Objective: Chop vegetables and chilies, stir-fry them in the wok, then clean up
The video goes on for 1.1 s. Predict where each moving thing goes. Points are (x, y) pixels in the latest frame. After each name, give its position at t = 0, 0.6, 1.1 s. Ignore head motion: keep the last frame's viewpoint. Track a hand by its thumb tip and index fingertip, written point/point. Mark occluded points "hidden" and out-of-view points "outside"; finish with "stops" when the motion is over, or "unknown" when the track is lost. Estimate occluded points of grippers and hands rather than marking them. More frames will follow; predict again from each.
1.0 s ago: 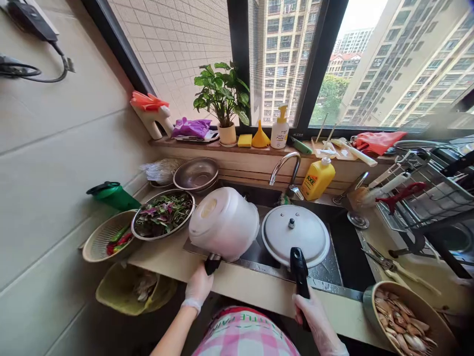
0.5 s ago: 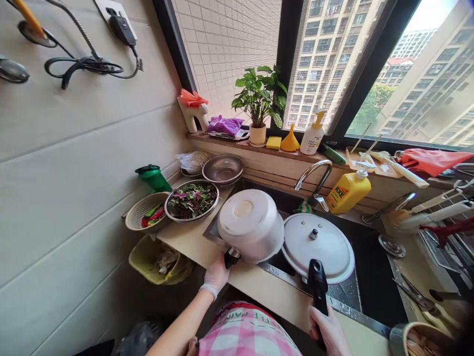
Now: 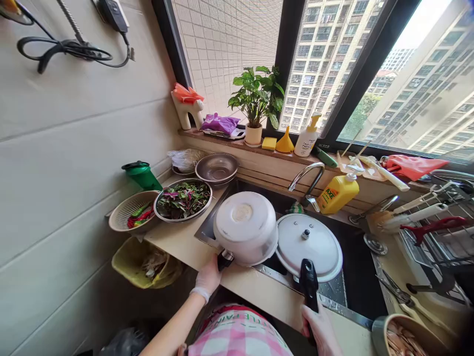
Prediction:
pressure cooker lid with black handle: (308, 246) (308, 246) (324, 247)
left hand: (222, 268)/(219, 261) (221, 268)/(220, 261) (212, 263)/(213, 252)
right hand: (303, 308)/(307, 310) (302, 307)/(305, 309) (321, 313)/(326, 315)

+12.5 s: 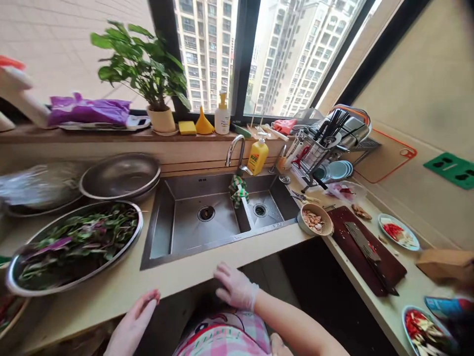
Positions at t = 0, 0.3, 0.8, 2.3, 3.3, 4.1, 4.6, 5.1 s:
dark red cutting board: (364, 251) (364, 251) (364, 251) (364, 251) (364, 251) (363, 242) (365, 238) (365, 238)
steel cleaver with black handle: (366, 247) (366, 247) (366, 247) (366, 247) (381, 238) (376, 256) (397, 271) (423, 291)
left hand: (155, 302)/(156, 296) (181, 273)/(178, 271) (235, 238)/(228, 238) (323, 221)/(317, 217) (402, 239)/(403, 239) (361, 204)/(355, 203) (397, 249)/(403, 253) (383, 256)/(383, 259)
right hand: (218, 293)/(215, 274) (215, 275)/(210, 268) (299, 219)/(292, 218) unknown

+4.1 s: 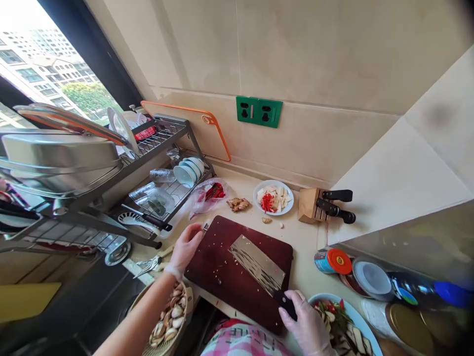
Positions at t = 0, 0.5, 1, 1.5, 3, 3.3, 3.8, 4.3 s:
steel cleaver with black handle: (261, 269) (280, 278) (303, 289) (272, 303) (277, 303) (279, 302) (302, 315) (331, 331)
left hand: (204, 230)/(204, 227) (276, 231)/(283, 229) (265, 264)/(268, 265) (181, 339)/(192, 324) (206, 298)/(203, 300) (259, 280)/(259, 279) (275, 270)/(277, 263) (290, 279)/(293, 272)

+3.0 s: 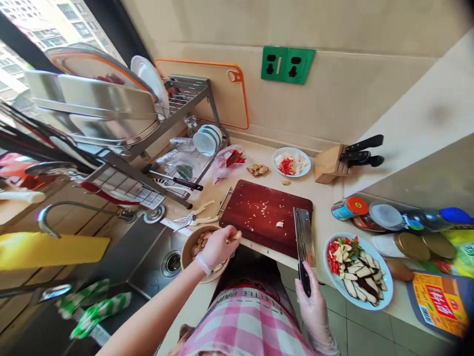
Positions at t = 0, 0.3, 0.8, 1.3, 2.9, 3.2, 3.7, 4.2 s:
steel cleaver with black handle: (304, 240) (306, 239) (327, 245) (352, 252) (320, 243) (307, 241) (274, 214) (253, 222)
left hand: (249, 234)/(245, 237) (288, 224)/(286, 225) (301, 216)/(301, 212) (313, 223)/(315, 219) (297, 233)/(304, 224) (281, 221)/(287, 222) (209, 215)/(211, 212) (205, 220)/(206, 216)

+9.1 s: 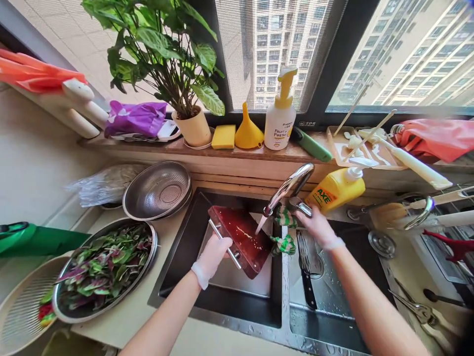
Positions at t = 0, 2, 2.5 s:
green and white striped dishcloth: (284, 244) (253, 250) (256, 243)
left hand: (233, 241)/(234, 230) (232, 232)/(233, 220) (229, 238)/(233, 222)

